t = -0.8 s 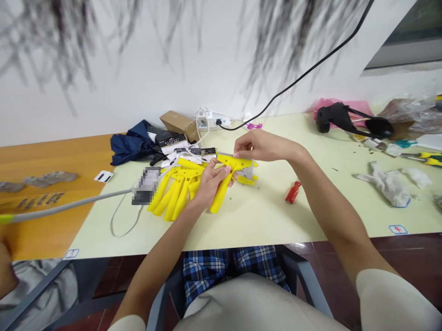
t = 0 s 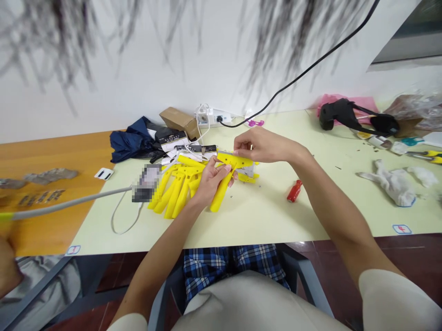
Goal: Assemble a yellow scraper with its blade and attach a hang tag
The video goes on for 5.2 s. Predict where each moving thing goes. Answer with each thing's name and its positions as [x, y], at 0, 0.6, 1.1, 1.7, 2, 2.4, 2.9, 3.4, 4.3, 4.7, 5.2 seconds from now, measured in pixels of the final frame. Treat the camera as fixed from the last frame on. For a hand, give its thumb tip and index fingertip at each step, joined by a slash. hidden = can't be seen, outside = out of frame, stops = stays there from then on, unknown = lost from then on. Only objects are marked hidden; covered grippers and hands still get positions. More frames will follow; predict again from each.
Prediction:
yellow scraper: [226, 178] [218, 171] [219, 176] [221, 176] [222, 178] [224, 181] [225, 181] [231, 185] stops
metal scraper blade: [229, 153] [222, 147] [224, 152] [225, 153] [227, 154] [230, 156] [232, 158] [237, 163] hidden hidden hidden
left hand: [231, 166]/[224, 165] [223, 157]/[214, 159] [224, 161]/[217, 162] [226, 163]/[218, 163] [229, 164]/[220, 164] [231, 166]/[222, 166] [233, 167]/[225, 167] [239, 172]/[231, 171] [241, 174]/[231, 172] [240, 175]/[230, 172] [243, 177]/[232, 174]
right hand: [240, 155]/[241, 158] [249, 181]/[248, 182] [245, 182]/[242, 174] [251, 178]/[249, 171] [256, 181]/[255, 175] [250, 189]/[254, 185] [250, 188]/[252, 188] [252, 160]/[248, 160] [237, 169]/[234, 170] [237, 169]/[236, 171] [236, 171]/[239, 170]

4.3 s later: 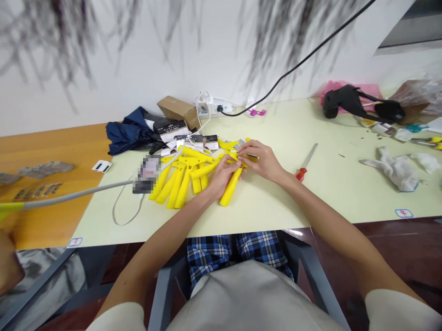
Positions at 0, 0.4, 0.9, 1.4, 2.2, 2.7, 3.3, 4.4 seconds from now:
yellow scraper: [235, 176] [235, 177] [236, 176] [234, 175] [234, 175] [226, 168] [227, 168] [229, 172]
left hand: [244, 163]/[234, 161] [244, 164]/[233, 162] [247, 166]/[235, 163] [245, 164]/[234, 162] [244, 166]/[231, 162] [232, 154]/[222, 154] [233, 155]/[223, 155] [236, 159]/[226, 159]
right hand: [240, 158]/[237, 159] [240, 158]/[238, 160] [239, 160]/[242, 159] [235, 158]/[242, 157] [237, 157]/[243, 155] [246, 151]/[249, 148] [245, 158]/[244, 151] [244, 153]/[244, 154]

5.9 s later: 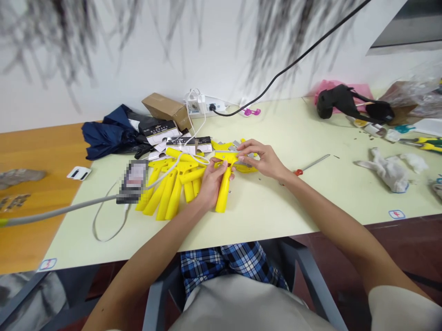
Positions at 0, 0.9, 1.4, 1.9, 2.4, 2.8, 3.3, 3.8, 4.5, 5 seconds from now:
left hand: [230, 163]/[222, 163] [232, 164]/[222, 164] [231, 163]/[221, 163] [233, 165]/[222, 164] [231, 163]/[222, 163] [234, 164]/[223, 163] [233, 163]/[223, 162] [234, 164]/[222, 163] [231, 159]/[224, 162] [225, 156]/[219, 159]

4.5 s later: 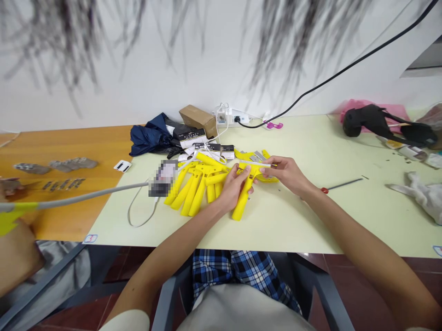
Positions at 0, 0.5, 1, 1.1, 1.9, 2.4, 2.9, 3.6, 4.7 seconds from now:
yellow scraper: [247, 188] [244, 187] [234, 176] [235, 175] [244, 183] [250, 189] stops
metal scraper blade: [255, 164] [248, 162] [235, 150] [235, 149] [250, 157] [259, 167] stops
red-handled screwdriver: [331, 188] [331, 188] [331, 188] [331, 188] [328, 189] [324, 115] [267, 129] [267, 128] [261, 136]
left hand: [255, 167]/[246, 169] [250, 164]/[242, 167] [238, 156]/[227, 160] [239, 156]/[227, 161] [251, 165]/[241, 165] [259, 174]/[249, 173] stops
right hand: [261, 170]/[262, 167] [264, 161]/[260, 164] [257, 170]/[255, 164] [254, 170]/[254, 164] [307, 204]/[305, 198] [323, 103]/[323, 55] [263, 114]/[254, 100] [266, 108]/[259, 94] [253, 138]/[245, 116]

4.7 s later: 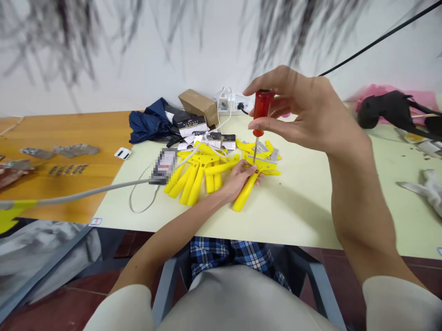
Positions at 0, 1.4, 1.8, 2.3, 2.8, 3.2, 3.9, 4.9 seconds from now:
red-handled screwdriver: [259, 127] [266, 128] [272, 127] [278, 123] [276, 126] [272, 130] [272, 129] [278, 122]
right hand: [251, 128]/[244, 102] [259, 130]/[261, 101] [263, 125]/[268, 109] [263, 132]/[260, 110] [266, 127]/[266, 111] [257, 133]/[266, 114] [263, 134]/[264, 106] [262, 124]/[274, 94]

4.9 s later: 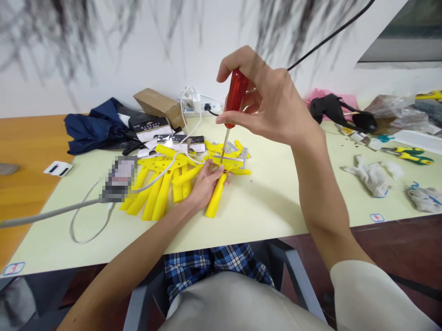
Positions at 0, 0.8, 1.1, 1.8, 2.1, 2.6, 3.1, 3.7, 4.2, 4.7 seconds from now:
metal scraper blade: [229, 158] [222, 153] stops
red-handled screwdriver: [230, 118] [251, 106] [249, 110] [246, 113] [247, 120] [236, 129] [237, 130] [236, 127] [239, 125] [234, 127]
right hand: [217, 121]/[225, 90] [246, 110]/[248, 72] [246, 112]/[246, 72] [247, 111]/[240, 75] [236, 125]/[247, 109] [232, 134]/[227, 117] [239, 145]/[226, 124] [236, 132]/[229, 115] [233, 125]/[241, 115] [231, 133]/[225, 117]

